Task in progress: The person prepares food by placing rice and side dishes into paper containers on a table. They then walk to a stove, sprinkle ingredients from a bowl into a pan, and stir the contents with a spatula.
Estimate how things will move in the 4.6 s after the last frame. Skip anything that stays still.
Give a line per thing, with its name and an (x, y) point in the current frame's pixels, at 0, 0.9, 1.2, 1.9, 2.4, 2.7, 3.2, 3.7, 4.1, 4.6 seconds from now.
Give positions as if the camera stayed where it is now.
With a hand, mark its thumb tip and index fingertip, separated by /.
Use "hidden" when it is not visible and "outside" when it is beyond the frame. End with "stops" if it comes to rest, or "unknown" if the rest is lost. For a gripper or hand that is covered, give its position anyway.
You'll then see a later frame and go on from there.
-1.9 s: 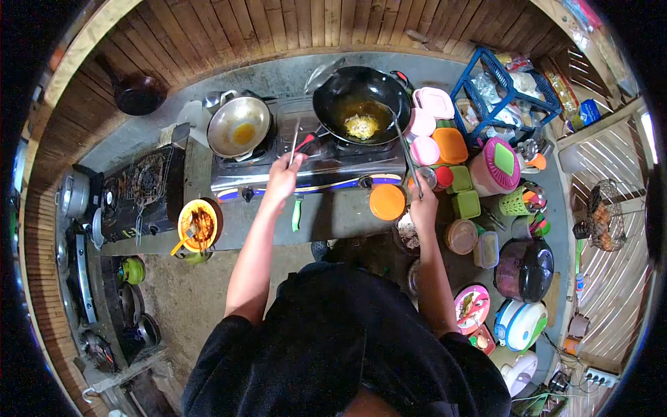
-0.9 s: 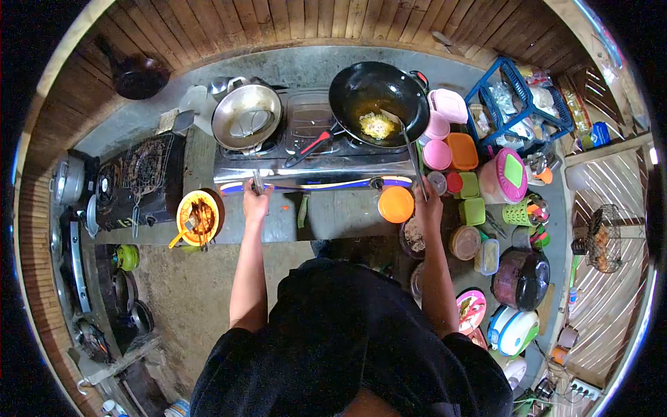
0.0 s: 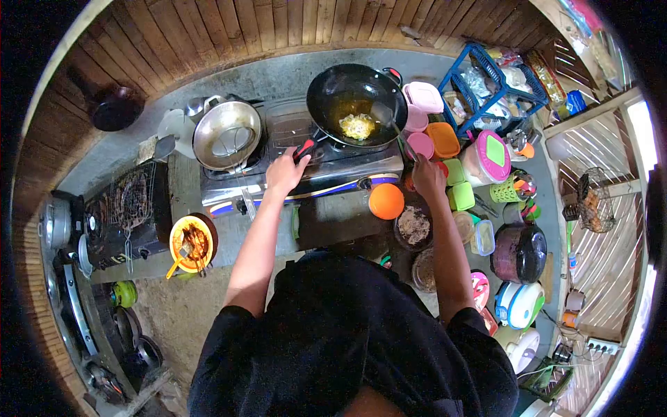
long metal spatula: (394, 129) (367, 135) (390, 106) (384, 114) (368, 132) (393, 110) (370, 121) (377, 113) (375, 121) (404, 108)
right hand: (419, 160)/(421, 152) (402, 152)/(403, 157) (414, 135)/(413, 128) (408, 140)/(408, 133) (400, 148)/(395, 146) (417, 135)/(415, 132) (403, 138)/(399, 132) (402, 126)/(399, 118) (416, 139)/(412, 132) (429, 134)/(428, 125)

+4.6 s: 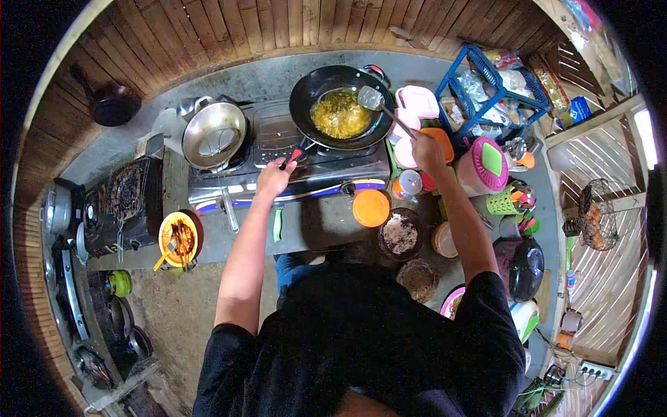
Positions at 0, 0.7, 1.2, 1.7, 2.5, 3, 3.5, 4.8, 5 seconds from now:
long metal spatula: (387, 111) (384, 116) (363, 117) (360, 130) (357, 135) (368, 113) (380, 107) (365, 111) (385, 109)
right hand: (413, 138)/(413, 129) (409, 140)/(407, 132) (397, 139)/(393, 129) (387, 142)/(385, 134) (397, 150)/(390, 144) (395, 135)/(393, 127) (406, 133)/(404, 123) (399, 137)/(394, 126) (414, 135)/(409, 123)

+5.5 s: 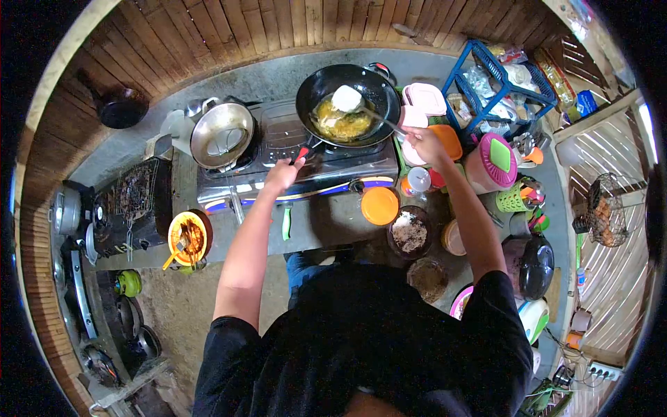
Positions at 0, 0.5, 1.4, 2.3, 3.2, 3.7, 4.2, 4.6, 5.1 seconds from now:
long metal spatula: (371, 113) (362, 118) (365, 116) (384, 105) (382, 106) (375, 105) (360, 127) (365, 112) (382, 103)
right hand: (405, 137)/(402, 128) (389, 129)/(387, 124) (403, 136)/(399, 130) (414, 126)/(409, 116) (405, 124)/(403, 114) (407, 129)/(402, 117) (396, 145)/(392, 138) (400, 134)/(398, 124) (417, 134)/(411, 118)

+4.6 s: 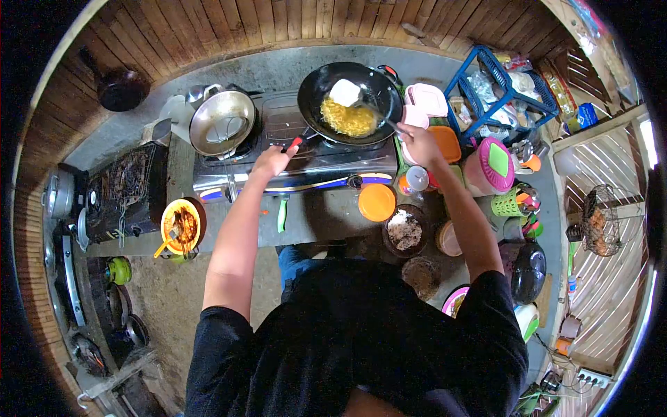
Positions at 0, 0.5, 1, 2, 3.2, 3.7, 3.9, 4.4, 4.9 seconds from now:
long metal spatula: (370, 107) (387, 100) (394, 89) (389, 96) (350, 122) (380, 133) (378, 118) (383, 129) (390, 102)
right hand: (403, 132)/(402, 122) (420, 132)/(415, 117) (419, 127)/(418, 112) (405, 98)/(407, 97) (390, 146)/(382, 133) (431, 158)/(421, 147) (417, 143)/(414, 132) (412, 142)/(412, 141) (414, 126)/(412, 115)

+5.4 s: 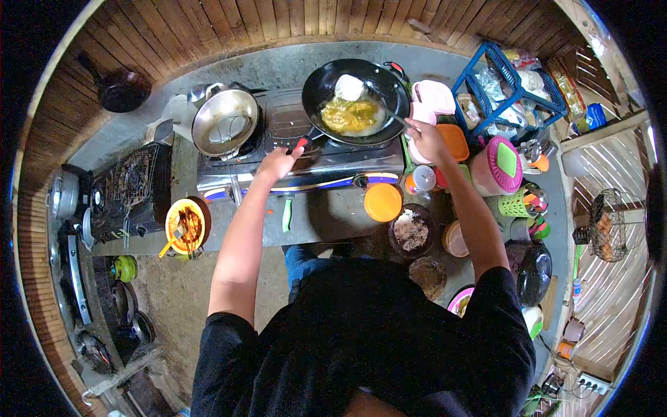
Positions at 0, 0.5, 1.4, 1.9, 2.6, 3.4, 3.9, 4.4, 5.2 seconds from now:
long metal spatula: (376, 102) (372, 129) (377, 112) (371, 122) (373, 128) (369, 130) (383, 108) (395, 100) (398, 100)
right hand: (408, 130)/(404, 120) (404, 145)/(398, 138) (413, 135)/(409, 123) (400, 135)/(396, 128) (406, 143)/(400, 135) (408, 148)/(403, 142) (409, 130)/(406, 119) (422, 128)/(421, 121) (423, 126)/(421, 118)

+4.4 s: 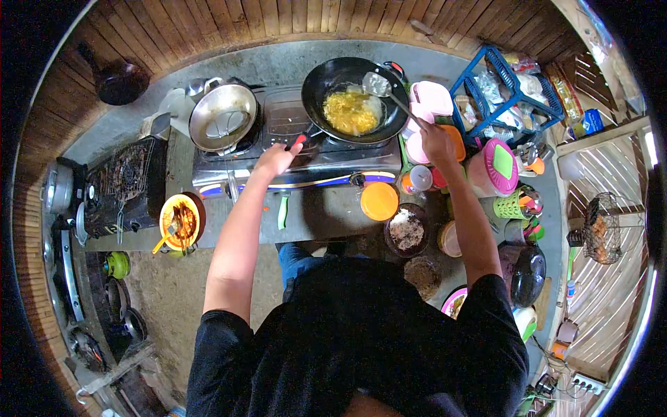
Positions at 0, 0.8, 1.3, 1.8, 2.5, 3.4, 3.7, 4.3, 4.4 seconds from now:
long metal spatula: (395, 99) (398, 99) (369, 113) (384, 130) (387, 114) (377, 129) (392, 97) (380, 102) (391, 100)
right hand: (422, 128)/(420, 121) (422, 126)/(421, 118) (404, 133)/(401, 124) (422, 144)/(419, 139) (406, 129)/(404, 121) (414, 143)/(410, 138) (418, 124)/(417, 115) (409, 129)/(406, 118) (417, 128)/(414, 117)

